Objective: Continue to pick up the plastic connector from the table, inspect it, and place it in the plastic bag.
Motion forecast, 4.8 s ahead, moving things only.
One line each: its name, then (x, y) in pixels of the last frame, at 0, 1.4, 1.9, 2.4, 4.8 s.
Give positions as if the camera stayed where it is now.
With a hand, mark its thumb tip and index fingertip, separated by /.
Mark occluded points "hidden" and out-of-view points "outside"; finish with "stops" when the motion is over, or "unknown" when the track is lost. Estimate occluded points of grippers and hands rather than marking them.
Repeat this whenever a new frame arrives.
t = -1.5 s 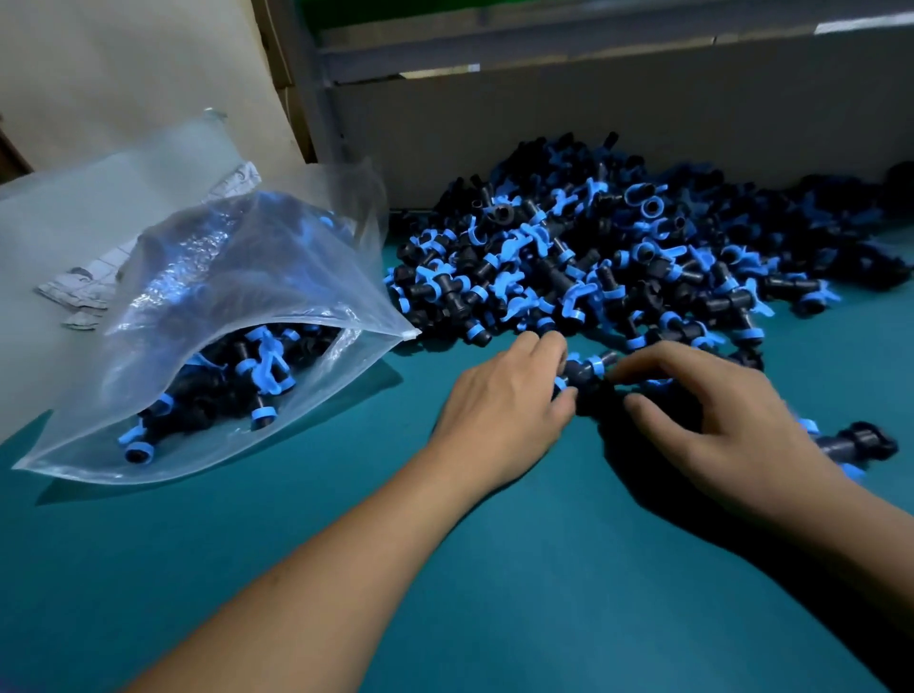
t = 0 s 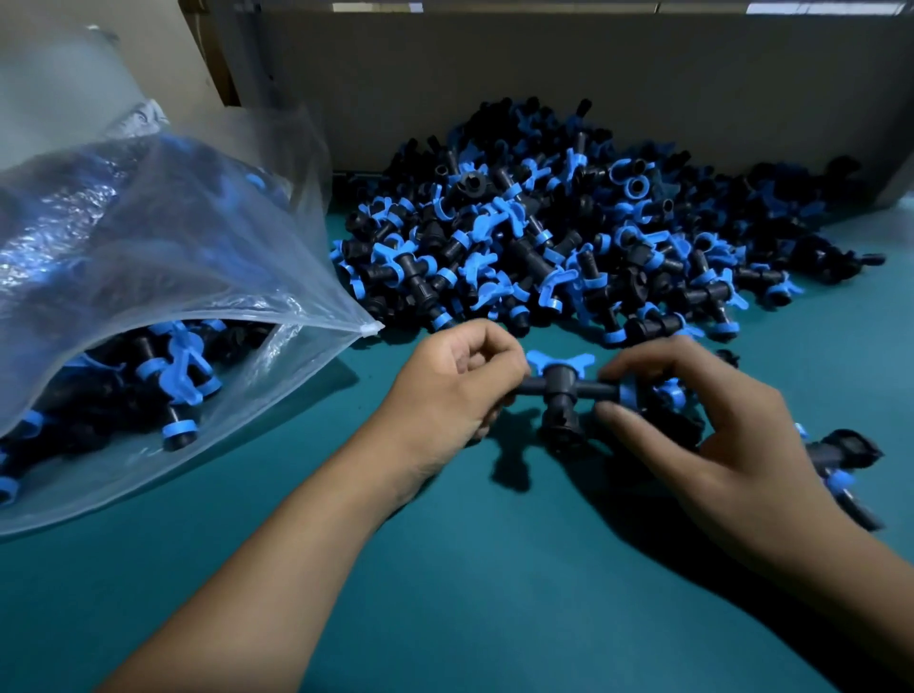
black and blue valve connector: (561, 390) hidden hidden (92, 421) hidden

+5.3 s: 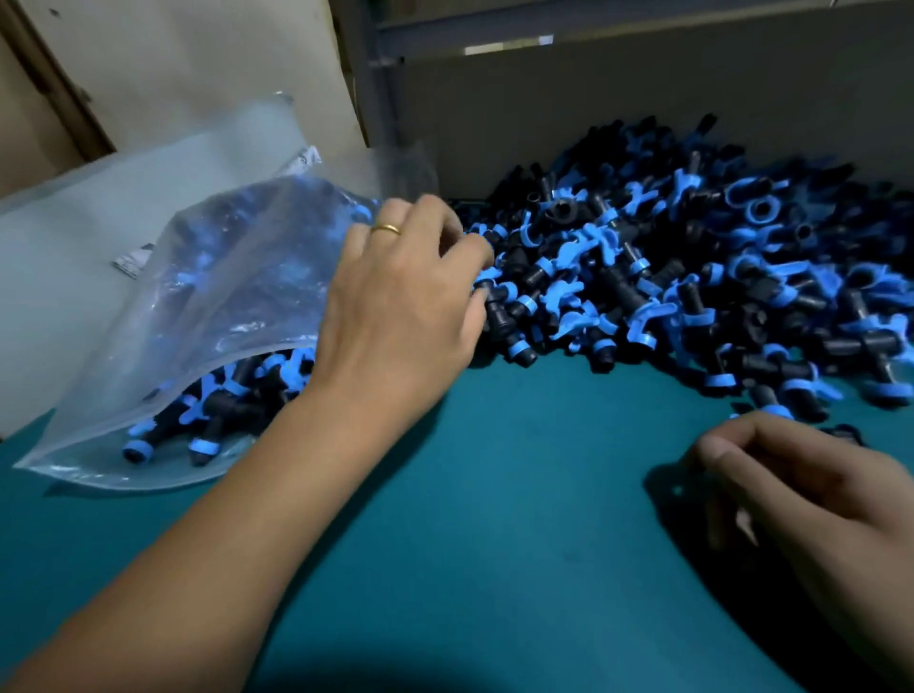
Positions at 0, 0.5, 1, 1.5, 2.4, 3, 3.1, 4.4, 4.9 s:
black and blue valve connector: hidden (652, 304) (587, 628) (691, 476) (679, 424) (666, 432) (658, 443) hidden hidden
left hand: (469, 288)/(460, 264) (561, 331)/(560, 309) (593, 450)/(609, 451) (639, 467)/(643, 462) (636, 466)/(610, 409) (596, 448)/(599, 434) (594, 442)/(599, 441) unknown
right hand: (729, 445)/(684, 449) (758, 414)/(729, 387) (603, 586)/(589, 463) (632, 504)/(715, 476) (748, 434)/(731, 418) (700, 459)/(721, 443) (716, 452)/(716, 444) unknown

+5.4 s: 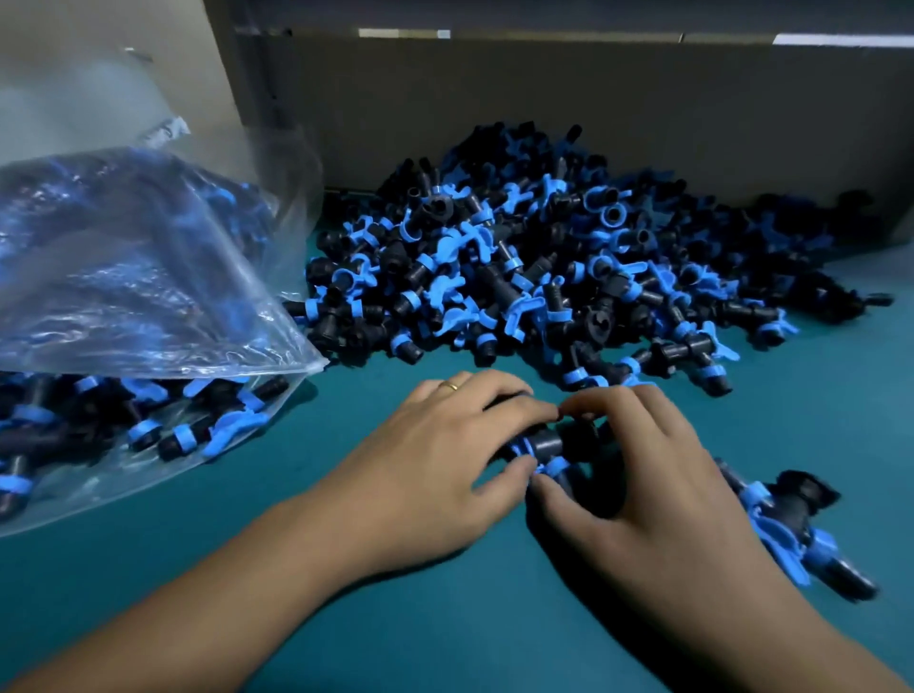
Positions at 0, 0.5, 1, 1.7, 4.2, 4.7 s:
black and blue valve connector: (550, 447) (520, 452) (516, 442) (534, 402) hidden hidden
left hand: (536, 459)/(558, 410) (503, 475)/(502, 438) (529, 462)/(512, 430) (498, 415)/(498, 389) unknown
right hand: (530, 488)/(558, 436) (540, 464)/(553, 447) (538, 474)/(511, 411) (581, 425)/(581, 391) unknown

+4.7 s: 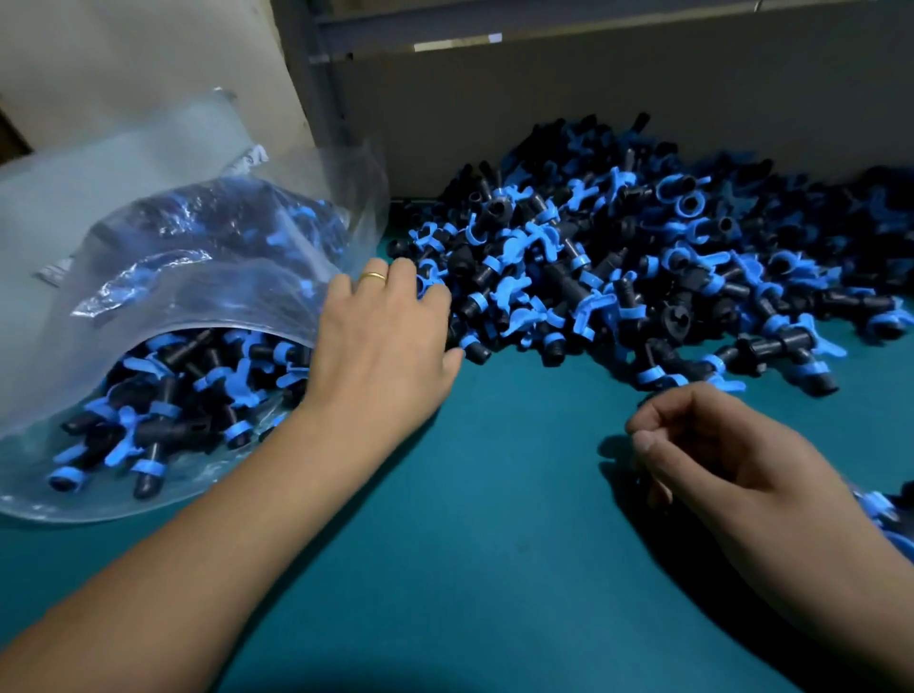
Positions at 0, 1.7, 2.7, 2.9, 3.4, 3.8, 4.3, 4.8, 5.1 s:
black and blue valve connector: hidden hidden hidden hidden hidden hidden hidden (538, 408) (563, 468)
left hand: (452, 338)/(419, 310) (570, 381)/(553, 378) unknown
right hand: (637, 440)/(633, 429) (658, 400)/(665, 459) unknown

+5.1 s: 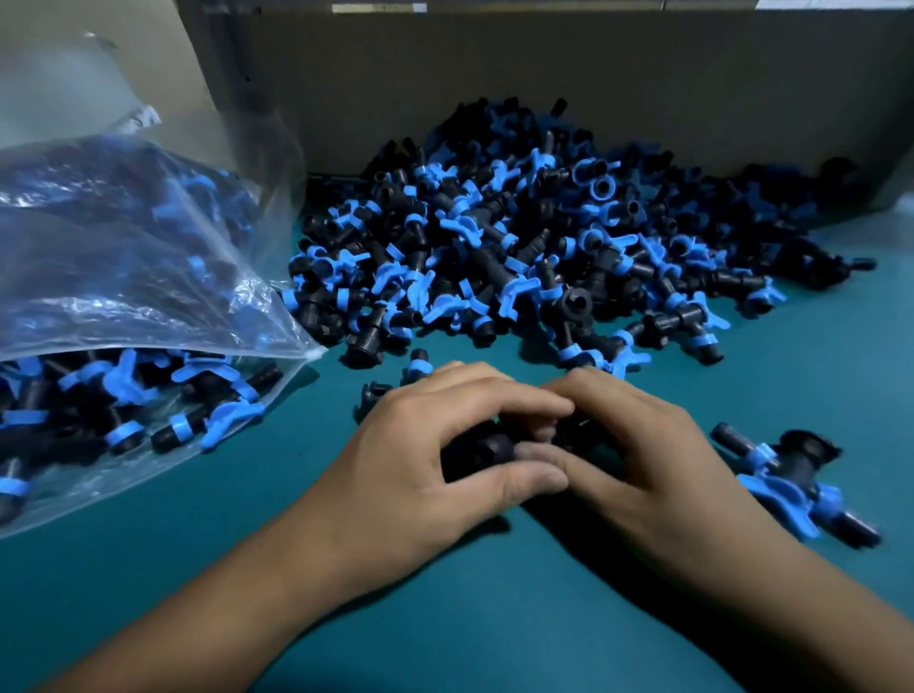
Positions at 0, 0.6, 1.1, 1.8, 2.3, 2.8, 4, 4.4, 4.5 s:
black and blue valve connector: (488, 447) (524, 400) (519, 395) hidden hidden hidden hidden hidden hidden
black and blue valve connector: (397, 389) (397, 389) (397, 389) (397, 389) (397, 389) (397, 389) (503, 400) (511, 409) (513, 409)
left hand: (553, 465)/(559, 398) (489, 415)/(484, 329) (474, 410)/(493, 373) unknown
right hand: (518, 446)/(534, 438) (578, 391)/(570, 385) (570, 396)/(574, 399) unknown

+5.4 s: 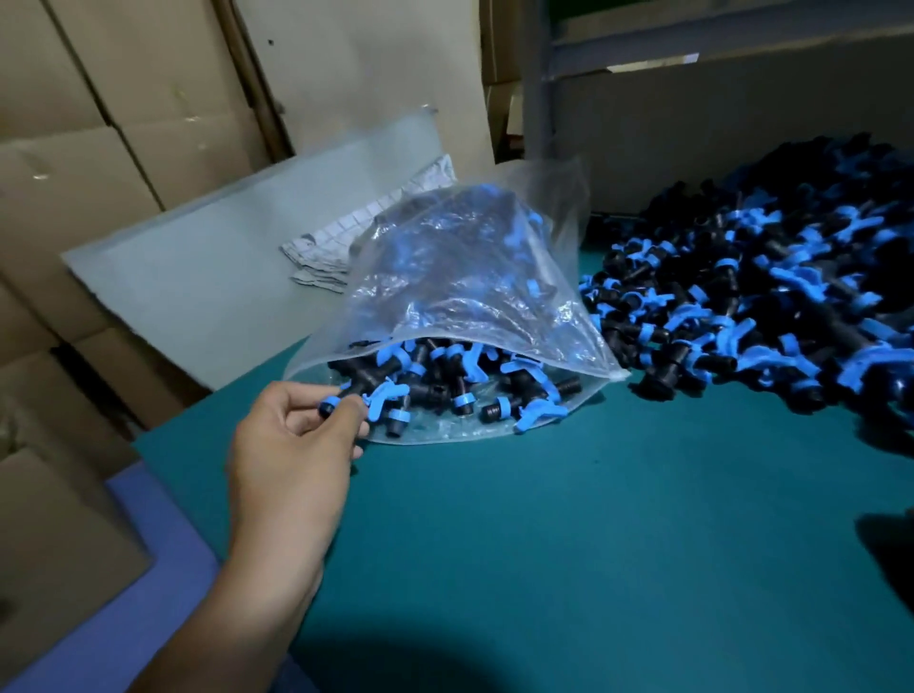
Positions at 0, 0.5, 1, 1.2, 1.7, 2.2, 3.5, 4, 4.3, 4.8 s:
black and blue valve connector: (665, 369) (665, 369) (665, 369) (665, 369) (747, 398) outside (899, 482) (889, 497) hidden hidden

